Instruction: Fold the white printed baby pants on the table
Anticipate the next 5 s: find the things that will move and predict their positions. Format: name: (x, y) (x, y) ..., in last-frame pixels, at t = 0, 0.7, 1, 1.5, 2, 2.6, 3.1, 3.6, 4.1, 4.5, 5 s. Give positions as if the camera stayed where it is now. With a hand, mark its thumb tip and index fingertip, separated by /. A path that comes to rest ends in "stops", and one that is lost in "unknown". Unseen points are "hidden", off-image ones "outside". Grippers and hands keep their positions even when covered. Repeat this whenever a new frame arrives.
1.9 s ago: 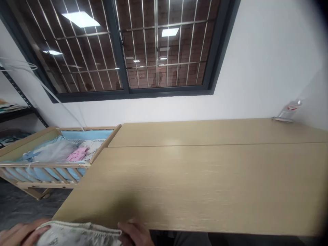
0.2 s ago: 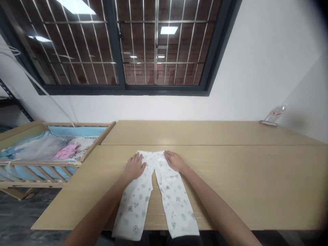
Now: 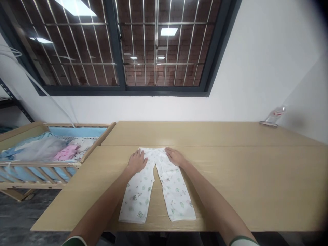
white printed baby pants: (156, 180) (155, 176) (156, 177) (149, 177) (141, 182) (140, 182) (139, 180) (139, 180) (139, 180) (139, 180) (142, 182)
left hand: (146, 158)/(144, 151) (191, 204)/(185, 200) (197, 214)/(192, 210) (174, 193)/(170, 205) (136, 203)/(131, 221) (119, 211)/(118, 219) (135, 223)/(133, 209) (133, 227)/(135, 210) (134, 227)/(135, 210) (131, 225)/(133, 211) (129, 223)/(134, 214)
right hand: (167, 153)/(163, 150) (168, 145)/(169, 144) (167, 147)/(168, 148) (159, 141)/(162, 138) (146, 141)/(146, 137) (140, 145)/(140, 143) (118, 194)/(112, 181) (130, 183)/(127, 172) (139, 155)/(137, 149) (139, 161)/(135, 155) (143, 235)/(139, 219)

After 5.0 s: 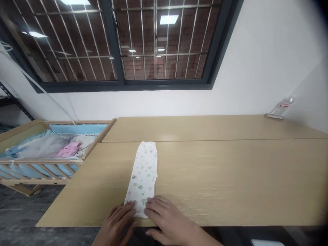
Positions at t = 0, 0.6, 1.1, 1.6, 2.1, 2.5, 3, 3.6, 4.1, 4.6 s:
white printed baby pants: (143, 178) (149, 179) (149, 163) (152, 162) (149, 161) (149, 161) (149, 161) (148, 161) (150, 158) (151, 154)
left hand: (132, 219)/(137, 210) (135, 212)/(141, 204) (143, 145)/(144, 145) (145, 153)/(146, 150) (155, 186)/(151, 176) (156, 186)/(152, 174) (156, 186)/(152, 172) (138, 176)/(143, 175) (139, 166)/(142, 166) (142, 150)/(144, 149)
right hand: (146, 230)/(142, 214) (161, 204)/(154, 201) (156, 145)/(153, 147) (156, 143)/(154, 143) (138, 175)/(130, 167) (142, 165)/(137, 158) (147, 153)/(143, 145) (156, 177)/(153, 171) (159, 167)/(155, 165) (159, 147)/(158, 148)

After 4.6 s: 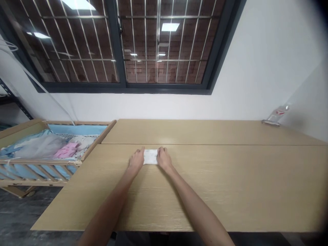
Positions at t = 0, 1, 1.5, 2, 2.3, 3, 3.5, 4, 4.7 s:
white printed baby pants: (151, 156) (150, 157) (150, 157) (152, 156) (152, 155) (155, 162) (153, 160) stops
left hand: (142, 153)/(144, 152) (156, 163)/(154, 153) (151, 160)/(144, 151) (152, 165)/(148, 152) (144, 159)/(147, 153) (149, 163)/(147, 155) (148, 163)/(146, 158) (154, 170)/(150, 163) (163, 181)/(156, 170)
right hand: (159, 150)/(158, 151) (151, 155)/(149, 149) (154, 156)/(155, 149) (155, 163)/(155, 151) (160, 159)/(155, 150) (159, 150)/(165, 146) (158, 152)/(161, 150) (162, 149)/(161, 148) (149, 169)/(143, 162)

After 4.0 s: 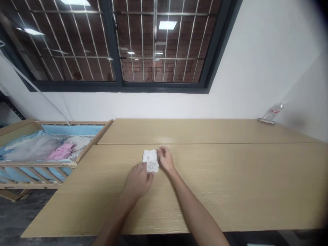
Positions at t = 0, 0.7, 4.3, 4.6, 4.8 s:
white printed baby pants: (151, 161) (150, 161) hidden (134, 215) (148, 198)
left hand: (152, 170)/(148, 164) (161, 181)/(154, 170) unknown
right hand: (160, 149)/(159, 148) (146, 170)/(140, 162) unknown

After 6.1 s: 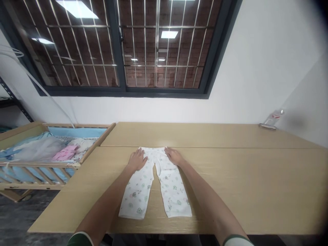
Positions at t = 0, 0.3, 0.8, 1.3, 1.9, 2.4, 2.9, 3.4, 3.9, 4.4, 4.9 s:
white printed baby pants: (155, 180) (157, 179) (155, 179) (146, 180) (139, 183) (137, 183) (136, 180) (136, 180) (136, 180) (136, 180) (144, 188)
left hand: (146, 156)/(144, 150) (159, 165)/(156, 162) (191, 211)/(186, 211) (165, 199)/(164, 214) (125, 208)/(125, 220) (119, 211)/(117, 220) (136, 225)/(135, 210) (138, 230)/(137, 210) (139, 230)/(137, 210) (123, 216)/(128, 204) (127, 229)/(139, 226)
right hand: (166, 153)/(163, 153) (168, 147)/(166, 146) (165, 148)/(166, 147) (155, 140)/(158, 138) (140, 144)/(140, 142) (137, 145)/(138, 144) (117, 207)/(107, 192) (132, 178)/(127, 168) (140, 154)/(137, 149) (139, 190)/(135, 187) (155, 234)/(145, 226)

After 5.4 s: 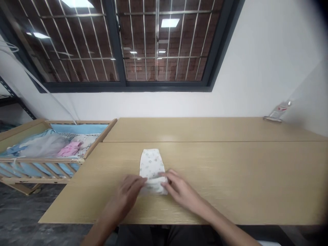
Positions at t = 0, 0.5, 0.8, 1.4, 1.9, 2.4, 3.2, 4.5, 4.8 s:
white printed baby pants: (153, 172) (153, 164) (155, 164) (153, 162) (153, 162) (153, 162) (153, 162) (155, 153) (154, 151)
left hand: (139, 192)/(147, 187) (147, 148)/(148, 149) (147, 152)/(147, 149) (158, 185)/(153, 173) (161, 190)/(157, 179) (161, 190)/(154, 174) (143, 177)/(147, 175) (147, 147)/(146, 147) (154, 151)/(153, 143)
right hand: (165, 188)/(157, 182) (158, 149)/(157, 148) (158, 151)/(156, 149) (158, 150)/(156, 143) (143, 187)/(133, 177) (147, 162)/(141, 154) (160, 168)/(156, 161) (163, 150)/(165, 147) (157, 151)/(157, 143)

